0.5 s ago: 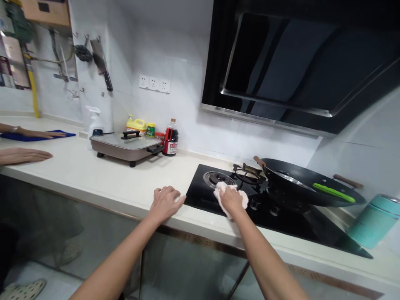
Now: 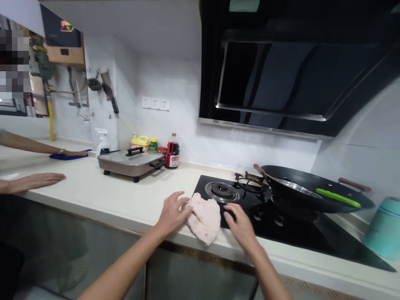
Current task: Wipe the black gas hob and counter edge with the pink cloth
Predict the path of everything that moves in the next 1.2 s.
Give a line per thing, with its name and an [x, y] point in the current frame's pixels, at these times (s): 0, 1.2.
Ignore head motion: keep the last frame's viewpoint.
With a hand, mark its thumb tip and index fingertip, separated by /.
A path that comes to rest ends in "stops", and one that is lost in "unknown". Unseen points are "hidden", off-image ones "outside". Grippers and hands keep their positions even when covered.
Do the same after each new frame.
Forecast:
pink cloth: [204, 218] [255, 198]
left hand: [191, 209]/[191, 202] [266, 203]/[261, 192]
right hand: [226, 212]/[223, 208] [310, 244]/[309, 243]

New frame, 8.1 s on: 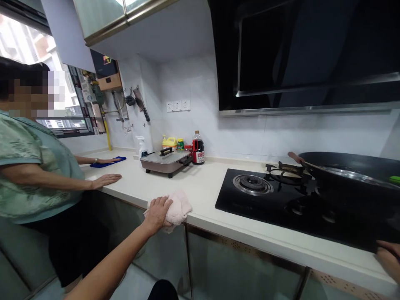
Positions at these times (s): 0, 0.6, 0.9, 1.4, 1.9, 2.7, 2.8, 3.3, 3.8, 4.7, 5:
pink cloth: [172, 210] [253, 235] [271, 241] [271, 244] [220, 221] outside outside [260, 239] [247, 236] outside outside
left hand: [168, 224]/[172, 203] [251, 254]/[250, 225] [287, 261]/[283, 232] [220, 206]/[220, 199] [208, 194]/[208, 194] [212, 197]/[209, 201] stops

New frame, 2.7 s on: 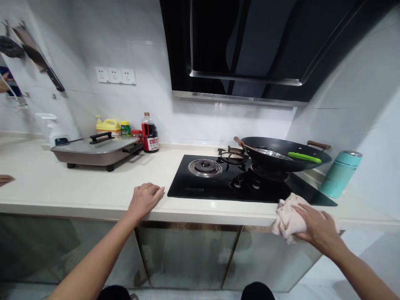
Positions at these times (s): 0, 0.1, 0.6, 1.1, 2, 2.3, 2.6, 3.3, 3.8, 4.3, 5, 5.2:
pink cloth: [296, 219] [299, 219] [209, 218] [198, 218] [305, 221] [316, 221] [304, 219] [225, 217] [304, 221] [296, 208] [287, 192] [276, 186]
right hand: [298, 228]/[291, 210] [301, 229]/[295, 211] [201, 228]/[202, 210] [196, 228]/[195, 211] [309, 229]/[302, 209] [317, 229]/[312, 208] [301, 228]/[297, 208] [221, 231]/[219, 206] [301, 227]/[299, 212] unknown

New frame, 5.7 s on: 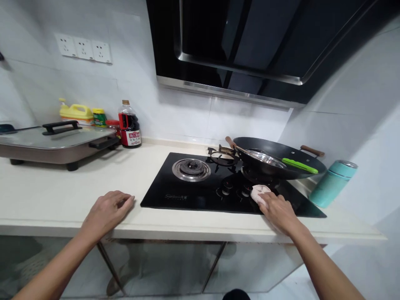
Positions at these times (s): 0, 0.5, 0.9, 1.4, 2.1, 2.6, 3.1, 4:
pink cloth: [263, 198] [243, 206] [274, 207] [251, 186] [262, 196] [242, 215] [237, 185] [238, 203]
right hand: [262, 203]/[259, 197] [244, 214]/[239, 206] [272, 201]/[269, 197] [249, 182]/[243, 180] [266, 202]/[255, 197] [243, 213]/[234, 206] [238, 175]/[238, 170] [235, 199]/[238, 184]

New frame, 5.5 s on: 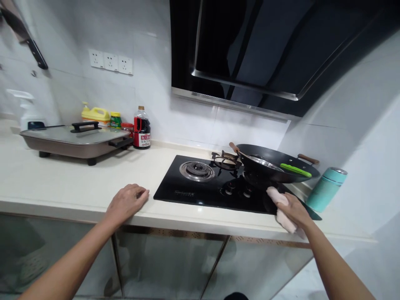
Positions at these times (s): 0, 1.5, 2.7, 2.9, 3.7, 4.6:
pink cloth: [283, 211] [192, 203] [244, 181] [244, 181] [223, 182] [207, 191]
left hand: [148, 192]/[147, 196] [192, 212]/[194, 191] [247, 183]/[247, 177] [251, 184]/[248, 179] [228, 180]/[226, 178] [212, 190]/[214, 186]
right hand: [278, 201]/[280, 193] [223, 195]/[215, 190] [279, 211]/[278, 210] stops

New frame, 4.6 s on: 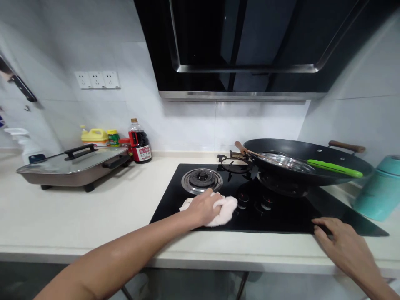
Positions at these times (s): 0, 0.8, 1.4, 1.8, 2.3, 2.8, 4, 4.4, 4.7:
pink cloth: [214, 209] [249, 193] [249, 190] [235, 180] [217, 197] [218, 214] [237, 234] [135, 232] [109, 245]
left hand: [220, 207]/[222, 201] [251, 198]/[257, 198] [261, 201]/[258, 187] [250, 182]/[244, 176] [234, 198]/[226, 193] [229, 223]/[226, 208] [271, 262]/[255, 235] [150, 230]/[147, 216] [132, 236]/[127, 227]

